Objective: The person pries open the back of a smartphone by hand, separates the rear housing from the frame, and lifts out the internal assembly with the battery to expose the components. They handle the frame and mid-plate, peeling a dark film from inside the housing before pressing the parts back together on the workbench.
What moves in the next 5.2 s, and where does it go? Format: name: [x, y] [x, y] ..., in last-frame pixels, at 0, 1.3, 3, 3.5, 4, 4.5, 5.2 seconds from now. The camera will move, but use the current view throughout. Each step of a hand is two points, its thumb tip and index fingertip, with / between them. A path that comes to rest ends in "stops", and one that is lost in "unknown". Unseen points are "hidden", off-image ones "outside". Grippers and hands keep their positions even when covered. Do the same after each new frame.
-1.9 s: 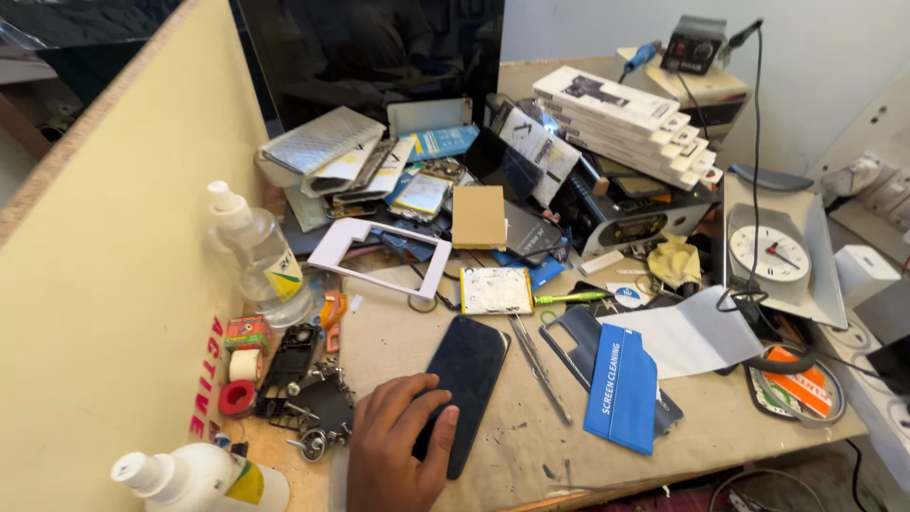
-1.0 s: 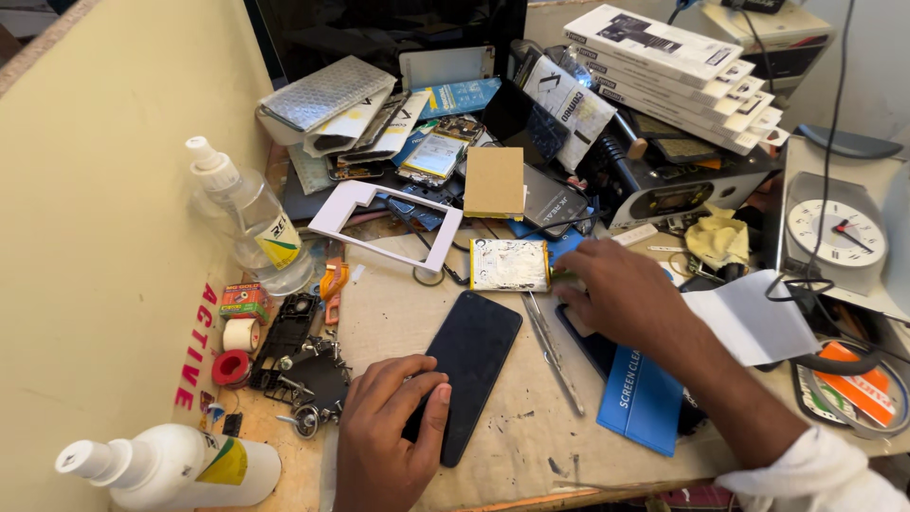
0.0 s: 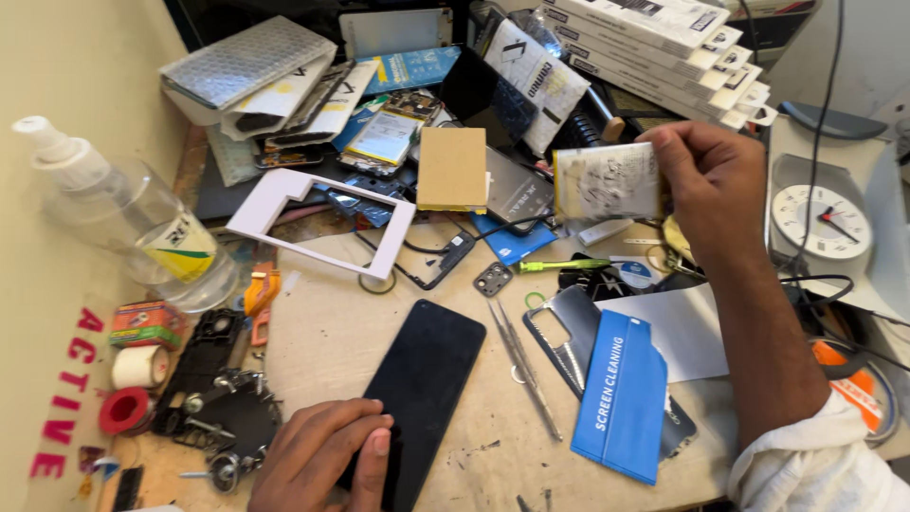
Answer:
black smartphone with exposed battery: [417, 401] [363, 450] hidden [411, 355] [394, 360] [351, 384] [353, 404]
loose white battery with yellow edges: [609, 182] [562, 310] stops
left hand: [380, 426]/[379, 421] [333, 473]/[328, 470] unknown
right hand: [656, 135]/[638, 145] [561, 501]/[562, 469] unknown

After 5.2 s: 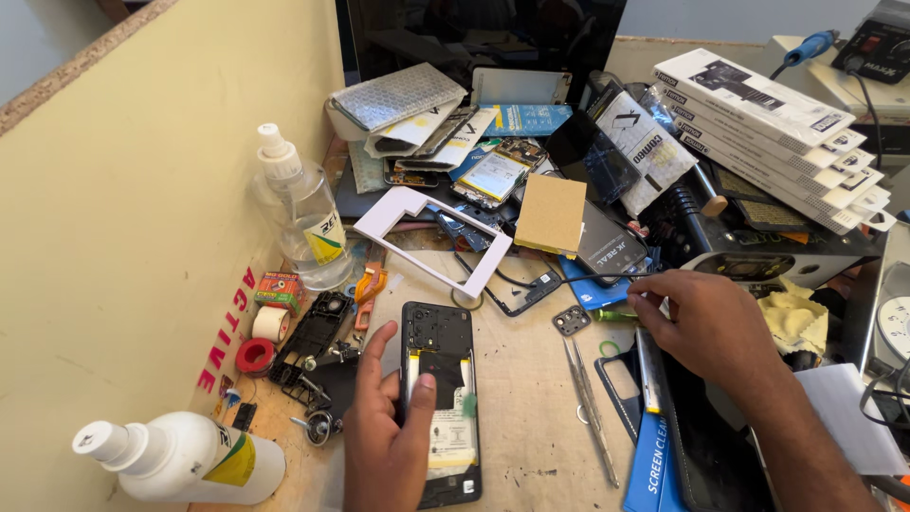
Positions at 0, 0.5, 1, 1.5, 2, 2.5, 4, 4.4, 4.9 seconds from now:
black smartphone with exposed battery: [441, 402] [450, 394] [478, 410] [506, 428] [516, 436] [521, 443] [443, 461] [441, 447] [439, 431]
left hand: [428, 381]/[389, 321] [445, 394]/[408, 328] [477, 406]/[437, 340] [507, 437]/[487, 404] [506, 451]/[486, 427] [487, 473]/[483, 437] [460, 461]/[461, 427] [447, 440]/[455, 417] [475, 459]/[470, 426]
right hand: [633, 305]/[635, 296] [558, 353]/[549, 294] [514, 407]/[527, 338] [529, 444]/[565, 394] [533, 453]/[556, 411] [543, 457]/[558, 412] [439, 462]/[453, 431] [431, 432]/[443, 419] [425, 437]/[436, 427]

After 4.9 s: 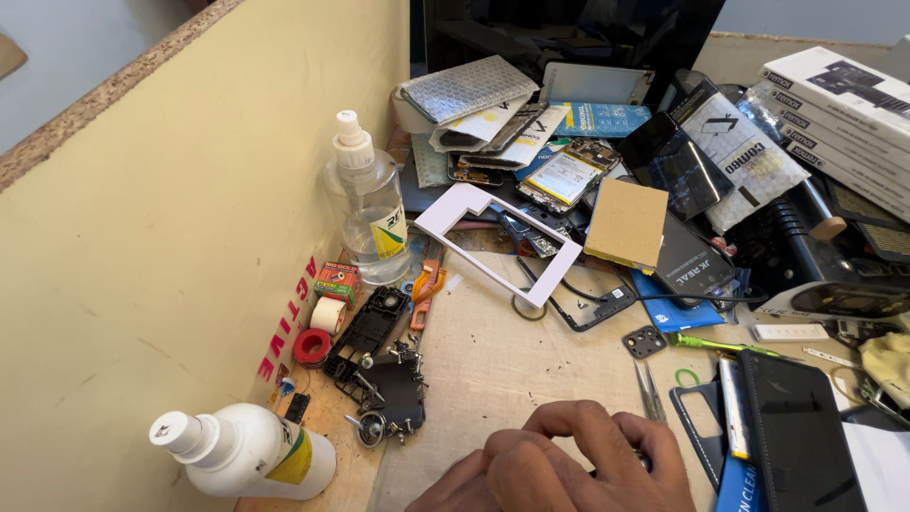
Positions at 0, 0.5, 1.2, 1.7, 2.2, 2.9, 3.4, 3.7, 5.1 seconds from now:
black smartphone with exposed battery: [517, 480] [514, 460] [590, 499] [479, 495] [517, 482] [532, 437] [544, 423] [553, 426] [572, 422]
left hand: outside/[554, 479] [534, 478]/[516, 433] outside/[543, 500] [470, 502]/[414, 450] [515, 495]/[437, 467] [517, 450]/[443, 447] [525, 440]/[439, 428] [533, 442]/[449, 429] [540, 448]/[451, 415]
right hand: [494, 480]/[509, 471] [538, 469]/[534, 458] outside/[640, 467] outside/[553, 479] outside/[564, 482] [613, 453]/[602, 413] [608, 440]/[643, 429] [620, 443]/[659, 436] [626, 432]/[698, 425]

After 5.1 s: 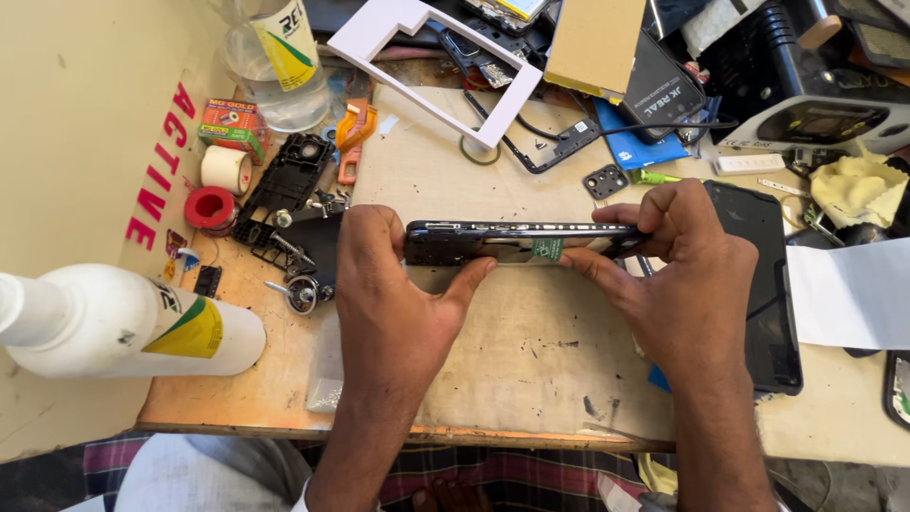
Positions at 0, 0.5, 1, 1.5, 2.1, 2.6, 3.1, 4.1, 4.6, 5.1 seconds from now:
black smartphone with exposed battery: [523, 238] [523, 228] [531, 237] [531, 238] [524, 228] [590, 226] [508, 210] [469, 234] [515, 326] [512, 323]
black phone rear housing frame: hidden [523, 242] [531, 249] [532, 249] [521, 241] [592, 243] [515, 224] [470, 229] [522, 329] [520, 326]
left hand: [492, 266]/[401, 238] [489, 260]/[398, 229] [495, 267]/[405, 241] [488, 267]/[406, 246] [484, 269]/[411, 197] [576, 268]/[533, 235] [515, 229]/[451, 222] [470, 191]/[417, 190] [456, 264]/[437, 286] [450, 264]/[433, 287]
right hand: [574, 245]/[642, 226] [565, 239]/[655, 239] [572, 255]/[653, 244] [569, 253]/[645, 240] [590, 268]/[643, 244] [624, 251]/[662, 213] [548, 226]/[626, 184] [524, 221]/[517, 204] [553, 257]/[555, 226] unknown

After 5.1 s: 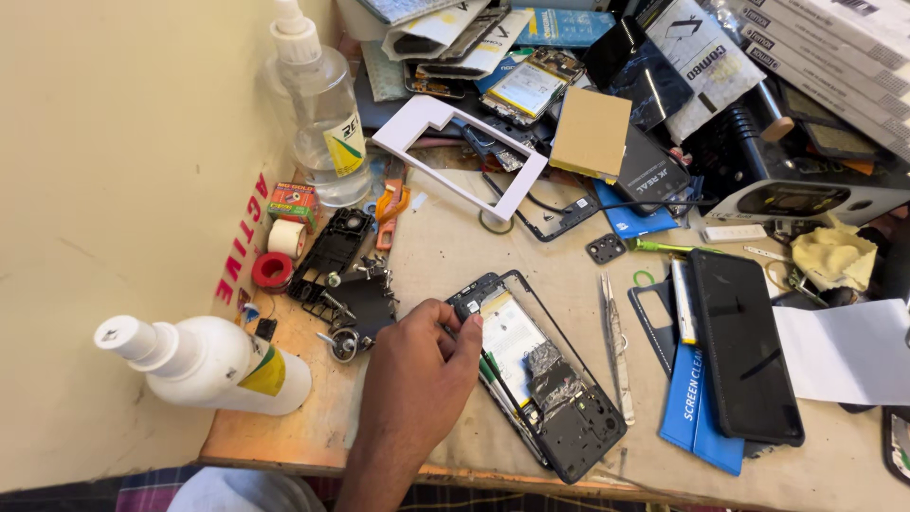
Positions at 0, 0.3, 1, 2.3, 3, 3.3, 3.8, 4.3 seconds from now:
black smartphone with exposed battery: [532, 373] [531, 373] [513, 374] [514, 364] [519, 376] [515, 374] [512, 363] [512, 363]
black phone rear housing frame: [539, 375] [537, 375] [594, 347] [585, 341] [580, 345] [576, 349] [557, 351] [532, 364]
left hand: [477, 319]/[461, 340] [476, 315]/[468, 342] [476, 360]/[474, 340] [507, 353]/[487, 336] [509, 358]/[487, 335] [508, 359]/[483, 324] [504, 360]/[502, 348] [553, 379]/[542, 367]

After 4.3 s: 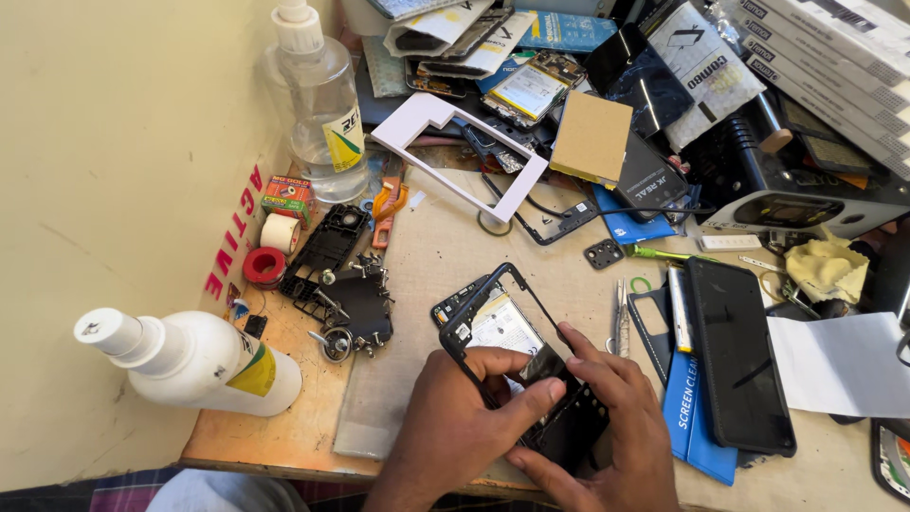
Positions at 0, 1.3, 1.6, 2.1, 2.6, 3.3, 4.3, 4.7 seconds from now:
black phone rear housing frame: [529, 370] [526, 378] [527, 380] [528, 382] [526, 379] [513, 385] [755, 371] [749, 367]
left hand: [551, 386]/[538, 373] [540, 394]/[545, 339] [539, 392]/[543, 348] [537, 389]/[539, 353] [533, 383]/[534, 352] [524, 386]/[520, 348] [523, 480]/[514, 423] [541, 489]/[528, 425]
right hand: [510, 454]/[574, 360] [559, 403]/[566, 394] [561, 403]/[567, 397] [562, 408]/[566, 407] [578, 405]/[577, 405] [537, 494]/[614, 377] [736, 454]/[740, 365] [721, 457]/[743, 379]

